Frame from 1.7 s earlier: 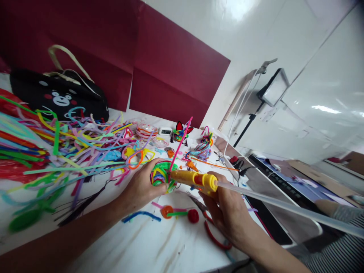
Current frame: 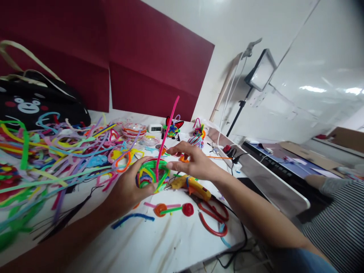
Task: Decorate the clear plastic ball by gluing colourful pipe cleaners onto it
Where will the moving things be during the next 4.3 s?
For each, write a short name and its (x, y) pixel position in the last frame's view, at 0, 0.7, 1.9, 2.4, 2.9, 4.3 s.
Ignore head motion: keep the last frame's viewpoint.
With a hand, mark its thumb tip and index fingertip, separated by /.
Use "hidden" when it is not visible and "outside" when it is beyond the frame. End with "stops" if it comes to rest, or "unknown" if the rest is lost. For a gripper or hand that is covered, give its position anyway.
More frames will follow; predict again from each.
ball wrapped in colourful pipe cleaners: (152, 175) (156, 181) (155, 183) (154, 183) (153, 181) (153, 180)
long pink pipe cleaner: (166, 134) (172, 125) (167, 111) (172, 108) (197, 111) (239, 199)
left hand: (155, 181)/(152, 159) (157, 185)/(155, 162) stops
right hand: (166, 167)/(167, 155) (154, 174)/(162, 167) (151, 174)/(162, 169) (149, 174)/(158, 170) (149, 172)/(157, 169) (159, 172)/(160, 169)

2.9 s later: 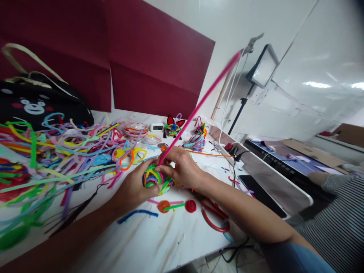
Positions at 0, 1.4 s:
long pink pipe cleaner: (198, 108) (240, 195)
right hand: (152, 170)/(159, 167) (162, 169)/(163, 167)

